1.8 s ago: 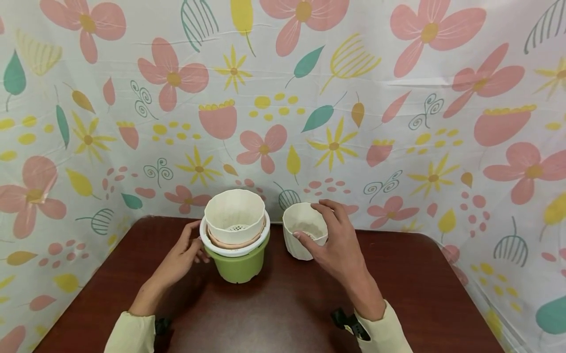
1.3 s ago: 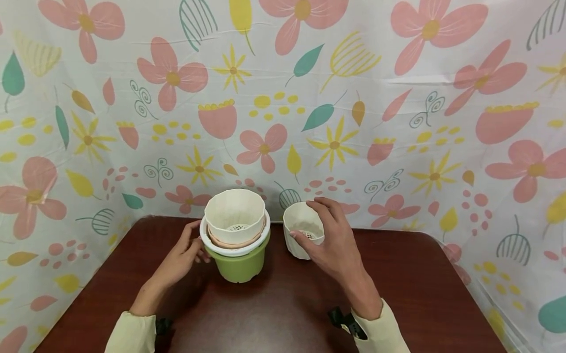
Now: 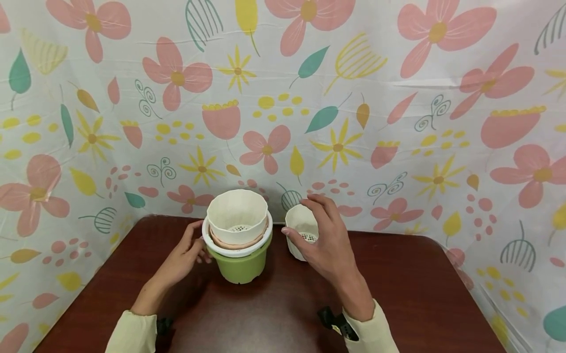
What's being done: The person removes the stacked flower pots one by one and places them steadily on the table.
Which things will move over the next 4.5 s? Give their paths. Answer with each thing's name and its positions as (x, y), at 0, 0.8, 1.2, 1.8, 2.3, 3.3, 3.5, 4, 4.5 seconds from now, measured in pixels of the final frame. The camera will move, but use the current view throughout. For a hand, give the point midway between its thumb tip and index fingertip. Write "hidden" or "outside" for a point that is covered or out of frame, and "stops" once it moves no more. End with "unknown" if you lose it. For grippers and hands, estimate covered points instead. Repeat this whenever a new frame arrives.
right hand: (301, 217) (291, 216) (286, 216) (280, 216) (273, 218) (262, 226) (261, 226) (258, 229) (256, 231)

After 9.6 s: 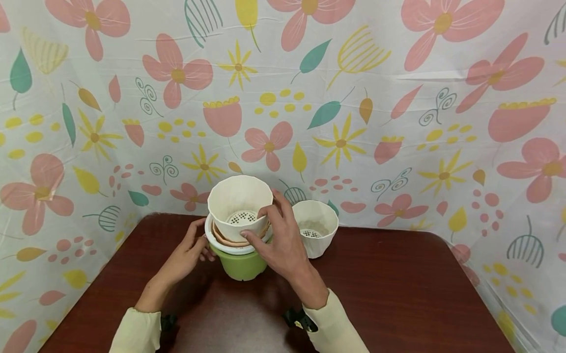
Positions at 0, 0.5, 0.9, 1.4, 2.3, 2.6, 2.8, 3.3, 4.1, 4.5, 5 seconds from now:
white ribbed plastic flower pot: (241, 207) (242, 206) (242, 204) (243, 203) (250, 198) (252, 197) (254, 196) (261, 194) (268, 193) (271, 192) (275, 192)
right hand: (262, 227) (263, 225) (263, 224) (265, 223) (270, 220) (273, 219) (274, 218) (280, 216) (287, 216) (290, 215) (294, 217)

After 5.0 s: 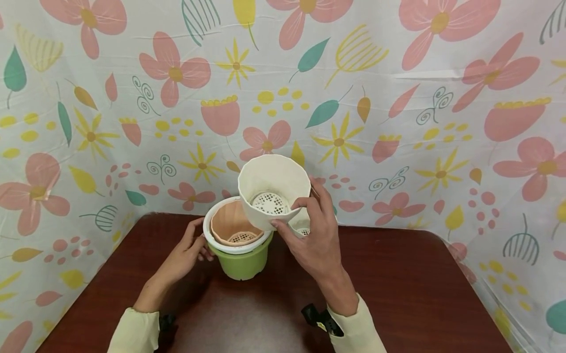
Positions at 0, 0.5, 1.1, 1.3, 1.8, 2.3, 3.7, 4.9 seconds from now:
white ribbed plastic flower pot: (273, 191) (277, 192) (282, 194) (285, 194) (289, 193) (294, 193) (312, 195) (329, 197)
right hand: (292, 216) (296, 216) (302, 218) (304, 218) (307, 217) (313, 217) (330, 218) (349, 219)

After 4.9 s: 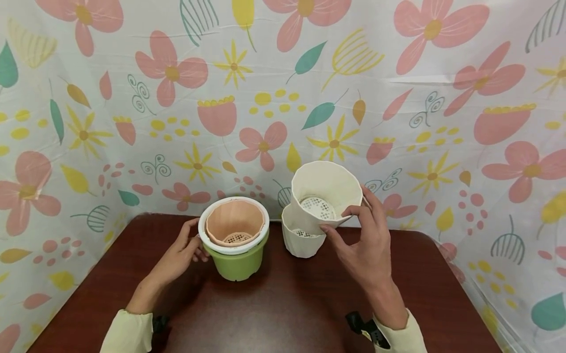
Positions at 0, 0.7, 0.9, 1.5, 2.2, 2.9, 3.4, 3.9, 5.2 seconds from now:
white ribbed plastic flower pot: (325, 197) (348, 192) (355, 191) (367, 192) (372, 197) (374, 201) (374, 203) (373, 207) (368, 218)
right hand: (345, 219) (364, 215) (370, 215) (383, 219) (388, 222) (388, 224) (390, 228) (388, 229) (386, 238)

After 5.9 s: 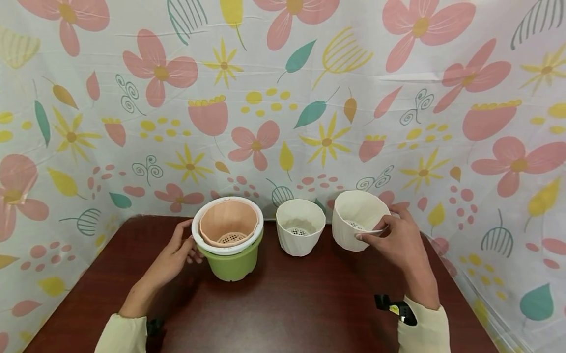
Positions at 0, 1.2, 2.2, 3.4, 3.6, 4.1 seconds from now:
white ribbed plastic flower pot: (360, 220) (356, 227) (354, 230) stops

